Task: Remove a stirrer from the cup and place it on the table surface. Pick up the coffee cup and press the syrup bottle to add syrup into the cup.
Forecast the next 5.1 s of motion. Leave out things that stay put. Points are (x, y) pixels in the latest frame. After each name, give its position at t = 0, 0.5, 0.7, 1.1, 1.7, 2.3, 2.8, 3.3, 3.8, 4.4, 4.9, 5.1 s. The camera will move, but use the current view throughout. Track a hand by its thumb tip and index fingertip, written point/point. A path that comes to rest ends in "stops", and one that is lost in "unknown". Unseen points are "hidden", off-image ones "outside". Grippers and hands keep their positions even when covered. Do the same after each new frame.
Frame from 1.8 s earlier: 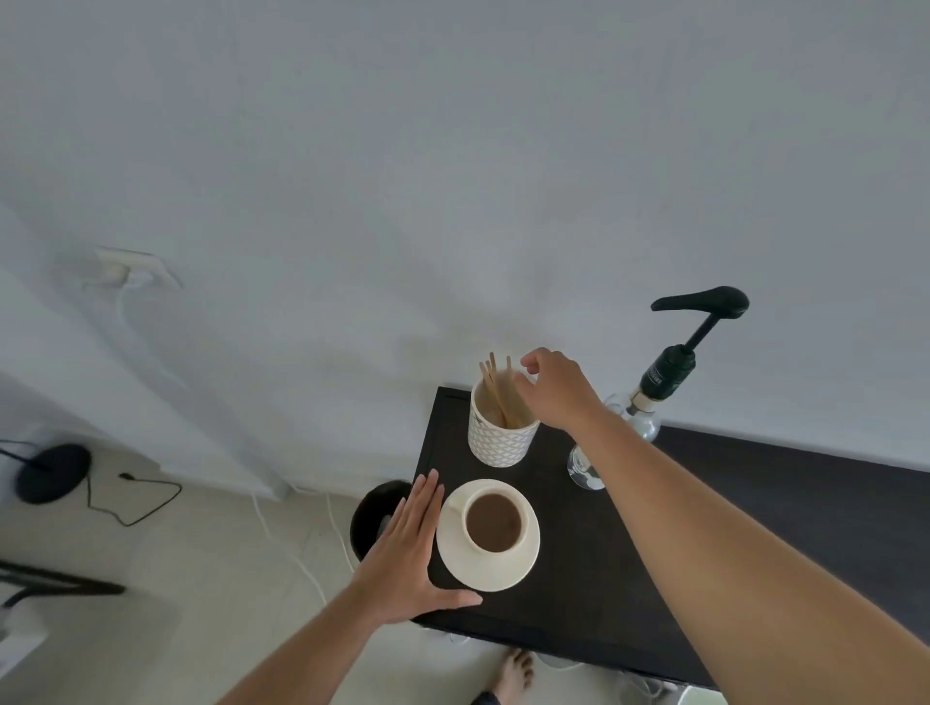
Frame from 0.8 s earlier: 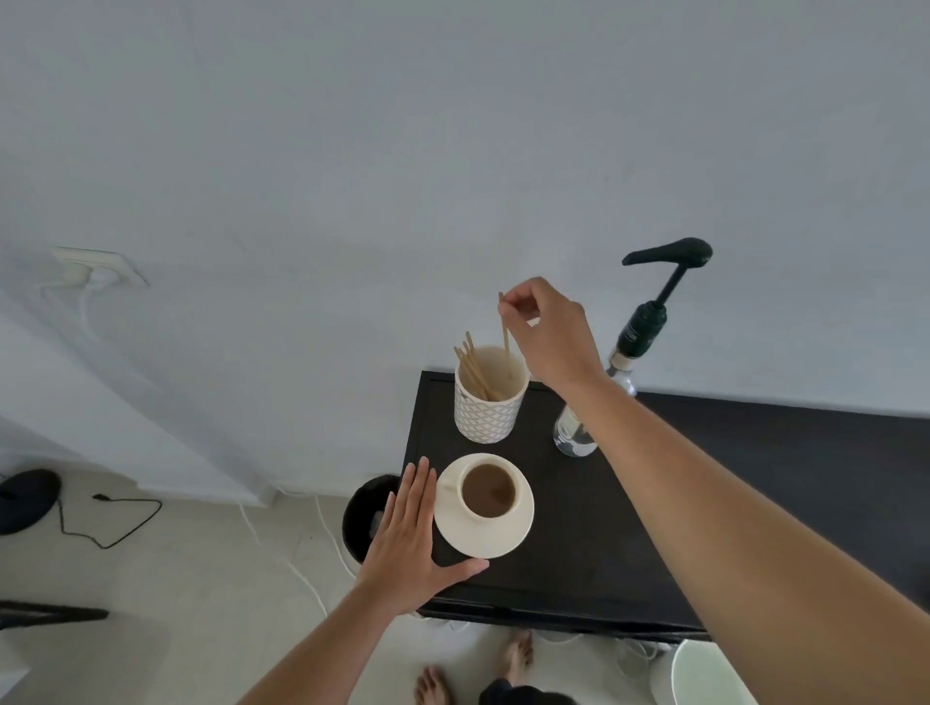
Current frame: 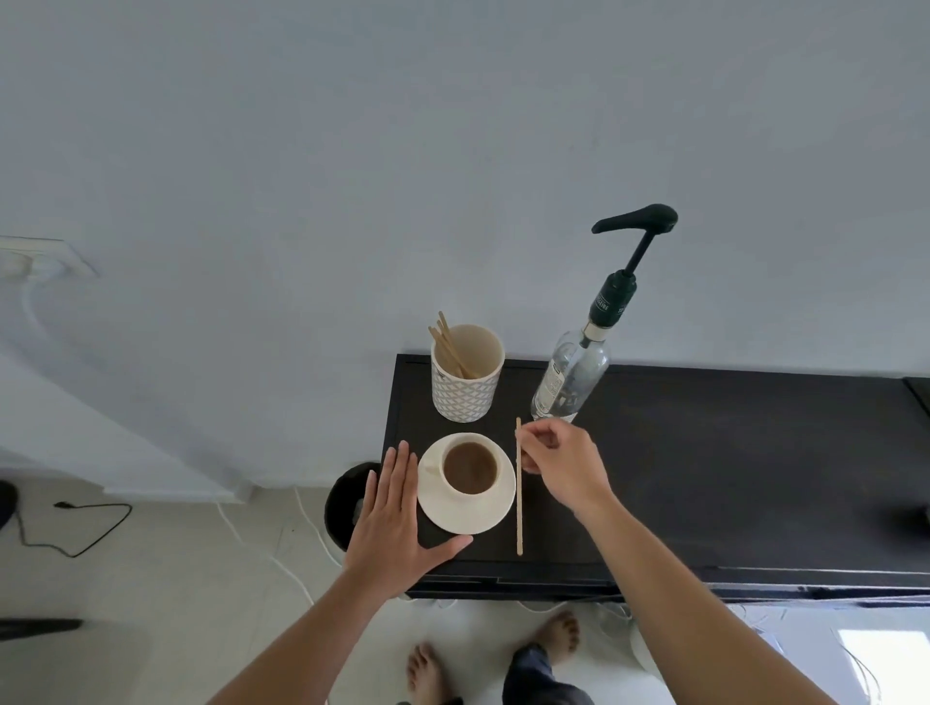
white coffee cup: (469, 470) (469, 470) (469, 470) (469, 470) (471, 469) (483, 436) (518, 355) (566, 273) (570, 254) (562, 256) (559, 261) (561, 253)
dark green syrup pump head: (641, 219) (641, 219) (641, 219) (641, 219) (641, 219) (641, 219) (641, 219) (632, 223) (632, 223) (623, 230) (626, 235) (629, 224)
left hand: (469, 532)/(411, 454) (467, 532)/(412, 452) (467, 533)/(412, 452) (465, 527)/(412, 451) (488, 498)/(461, 445) (504, 468)/(475, 414) (540, 388)/(511, 327) (594, 301)/(562, 244) (593, 285)/(567, 230) (586, 288)/(559, 226) (579, 294)/(553, 235) (582, 285)/(556, 228)
right hand: (522, 432)/(520, 436) (510, 444)/(506, 449) (506, 441)/(503, 446) (530, 452)/(522, 450) (538, 487)/(542, 443) (536, 490)/(540, 447) (675, 312)/(654, 310) (641, 178)/(605, 213) (637, 187)/(601, 227) (629, 200)/(591, 238) (629, 202)/(593, 236) (633, 185)/(596, 221)

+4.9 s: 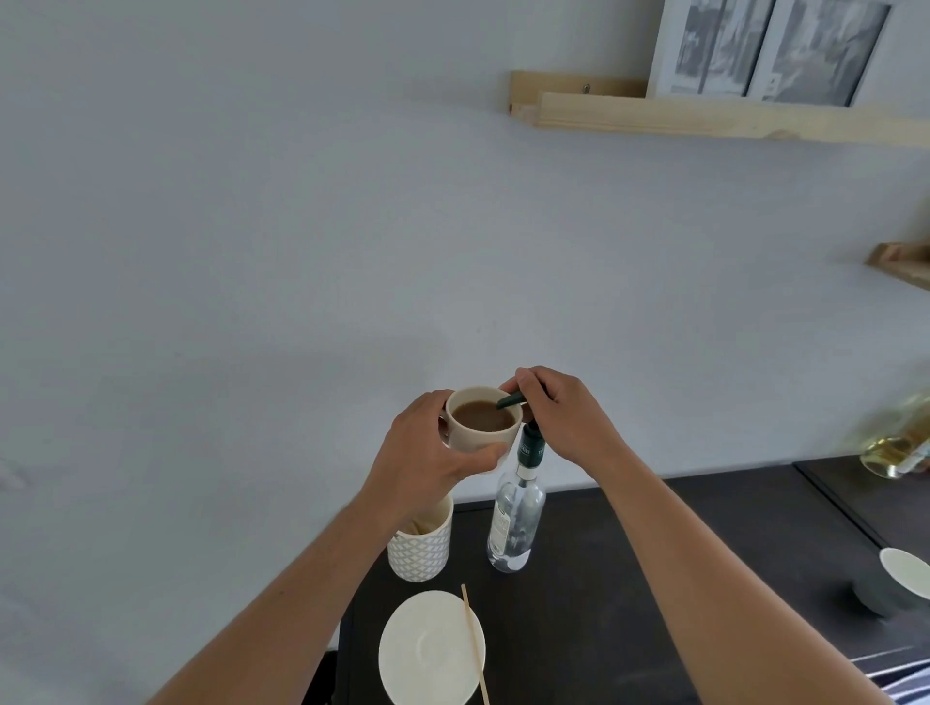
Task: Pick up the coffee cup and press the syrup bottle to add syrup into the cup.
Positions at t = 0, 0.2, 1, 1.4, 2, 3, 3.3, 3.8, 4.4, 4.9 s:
white coffee cup: (482, 420) (482, 414) (484, 420) (482, 426) (489, 423) (483, 425) (486, 430) (486, 435) (468, 483) (432, 555)
left hand: (501, 447)/(473, 401) (501, 441)/(475, 397) (503, 445)/(472, 397) (502, 452)/(473, 407) (508, 451)/(480, 403) (502, 449)/(471, 406) (504, 453)/(472, 408) (504, 460)/(476, 413) (490, 509)/(459, 459) (454, 588)/(424, 531)
right hand: (525, 371)/(505, 398) (525, 360)/(504, 387) (528, 370)/(505, 395) (528, 377)/(507, 403) (530, 363)/(512, 390) (533, 377)/(510, 399) (531, 376)/(510, 403) (531, 363)/(510, 389) (582, 371)/(545, 389) (565, 512)/(556, 513)

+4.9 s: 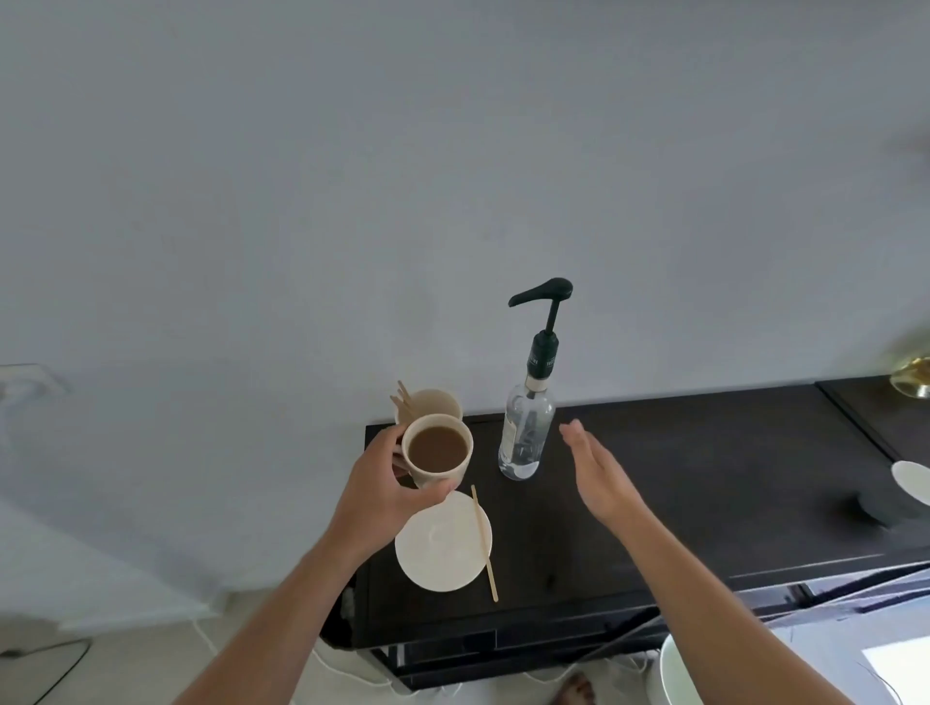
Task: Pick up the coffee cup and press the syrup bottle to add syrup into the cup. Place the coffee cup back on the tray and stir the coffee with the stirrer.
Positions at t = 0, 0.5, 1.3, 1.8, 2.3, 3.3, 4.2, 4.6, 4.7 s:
wooden stirrer: (484, 544) (484, 544) (482, 541) (478, 538) (472, 503) (427, 498) (434, 495) (440, 492) (430, 513)
white coffee cup: (437, 452) (425, 514) (440, 520) stops
left hand: (459, 482)/(431, 433) (446, 542)/(413, 491) (461, 549)/(424, 500) (464, 544)/(416, 486) (387, 548)/(378, 501) (395, 552)/(385, 513) stops
right hand: (570, 418)/(562, 422) (492, 547)/(502, 542) (487, 559)/(496, 567) (488, 556)/(495, 568) (510, 512)/(510, 518) (440, 480)/(441, 488) (450, 479)/(451, 485) (455, 475)/(458, 482) (442, 491)/(445, 503)

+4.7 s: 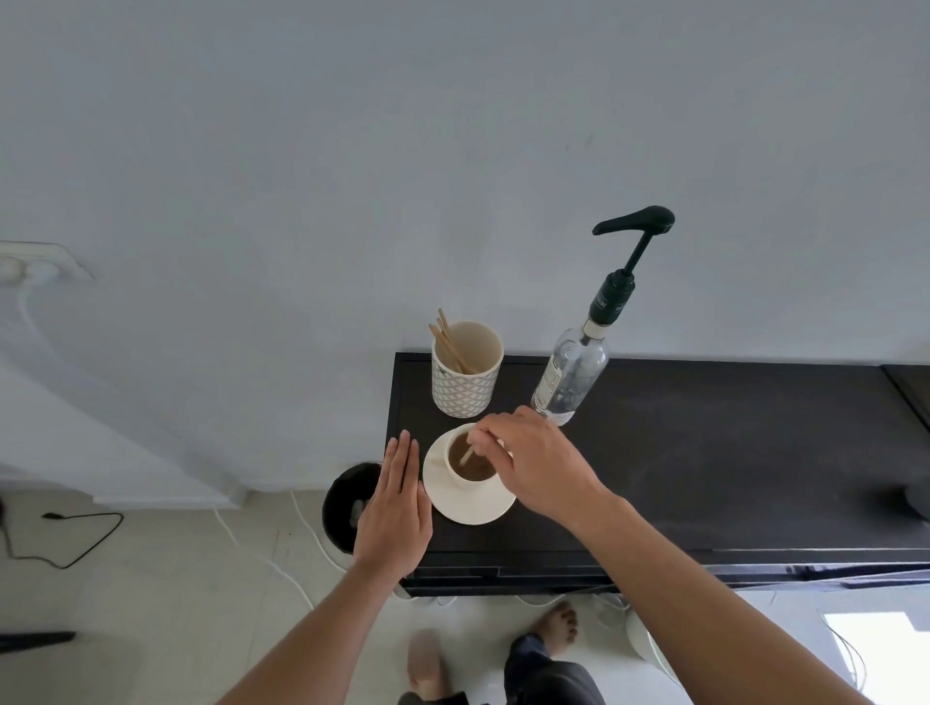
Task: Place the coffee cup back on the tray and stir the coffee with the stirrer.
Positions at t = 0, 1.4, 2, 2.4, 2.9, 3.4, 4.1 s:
wooden stirrer: (469, 452) (480, 450) (497, 427) (500, 425) (476, 430) (474, 445) (483, 428)
right hand: (480, 431)/(480, 443) (477, 416)/(490, 437) (503, 403)/(507, 413) (507, 402)/(513, 413) (490, 415)/(491, 420) (485, 423)/(486, 430) (499, 412)/(496, 417)

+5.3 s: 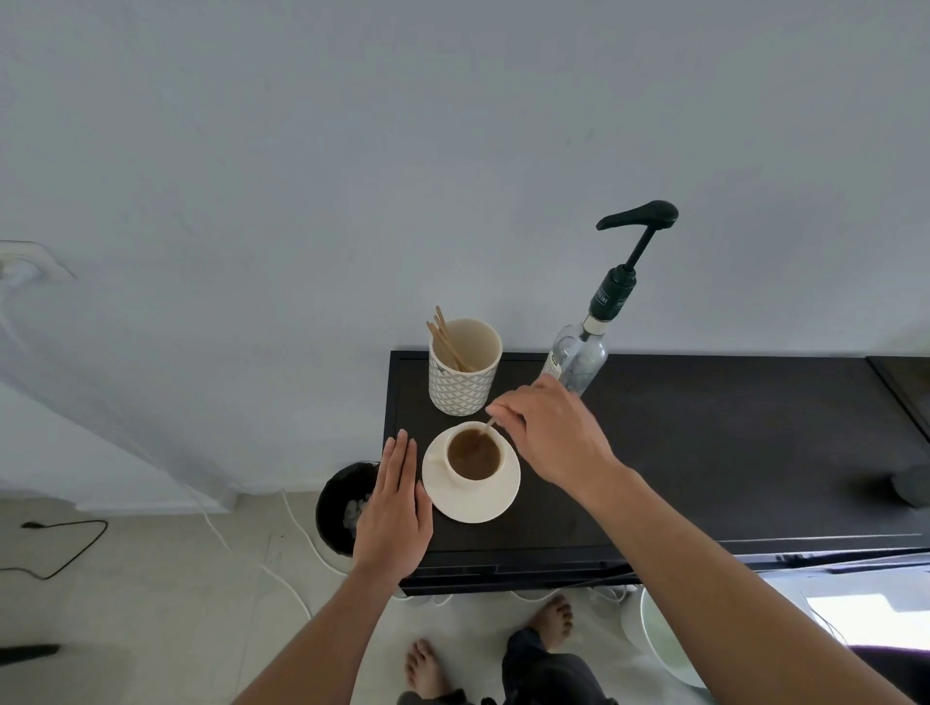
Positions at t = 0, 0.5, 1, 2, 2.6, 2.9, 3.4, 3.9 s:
wooden stirrer: (488, 424) (468, 445) (496, 448) (485, 451) (471, 435) (489, 423) (480, 445) (514, 424)
left hand: (424, 481)/(414, 440) (422, 482)/(413, 441) (422, 481)/(412, 440) (422, 482)/(412, 439) (421, 482)/(413, 441) (421, 482)/(413, 444) (416, 499)/(408, 459) (399, 498)/(400, 471)
right hand: (497, 403)/(498, 411) (477, 421)/(474, 430) (493, 413)/(500, 424) (484, 417)/(488, 430) (481, 412)/(485, 429) (491, 400)/(499, 416) (481, 423)/(483, 437) (524, 399)/(521, 399)

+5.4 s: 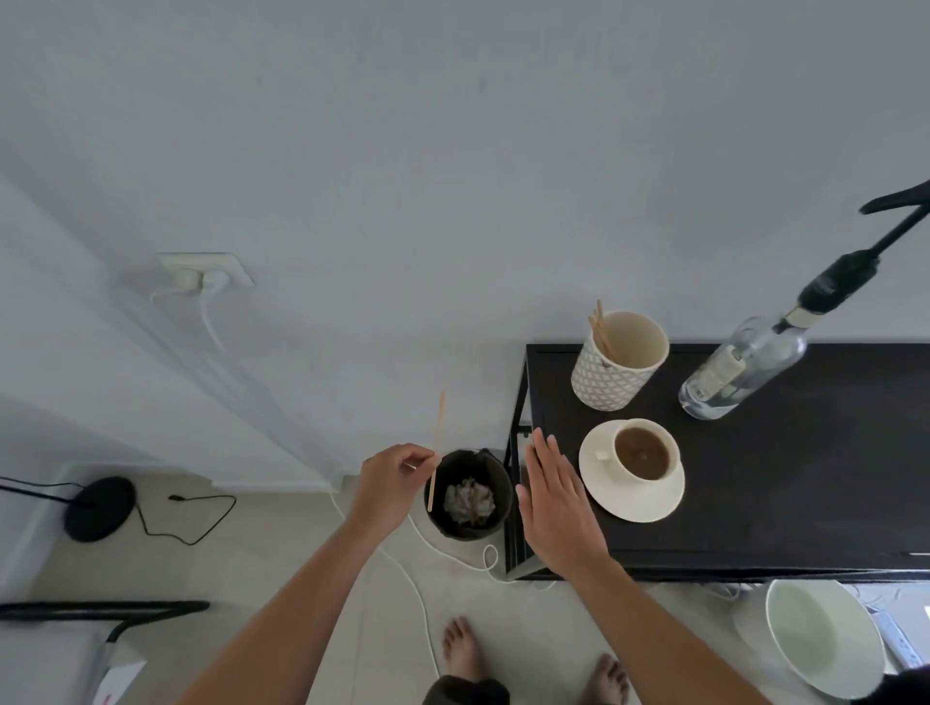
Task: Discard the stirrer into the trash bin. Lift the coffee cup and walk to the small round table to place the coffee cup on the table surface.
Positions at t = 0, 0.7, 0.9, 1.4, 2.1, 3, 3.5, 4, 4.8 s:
wooden stirrer: (437, 449) (459, 458) (468, 483) (468, 483) hidden hidden hidden hidden hidden
white coffee cup: (639, 455) (639, 455) (639, 455) (639, 455) (639, 455) (644, 455) (647, 456) (640, 456) (466, 532)
white saucer: (632, 471) (632, 471) (632, 471) (632, 471) (632, 471) (636, 473) (637, 471) (631, 472) (470, 544)
left hand: (435, 459)/(436, 465) (442, 447)/(431, 453) (438, 453)/(432, 460) (435, 452)/(440, 451) (556, 421)/(549, 442) (618, 430)/(596, 468) (623, 431)/(601, 463) (620, 432)/(591, 473) (423, 545)/(437, 549)
right hand: (523, 483)/(534, 445) (531, 482)/(535, 438) (531, 481)/(535, 437) (521, 478)/(532, 435) (663, 420)/(674, 396) (678, 436)/(670, 458) (679, 441)/(669, 460) (669, 434)/(650, 453) (476, 489)/(483, 518)

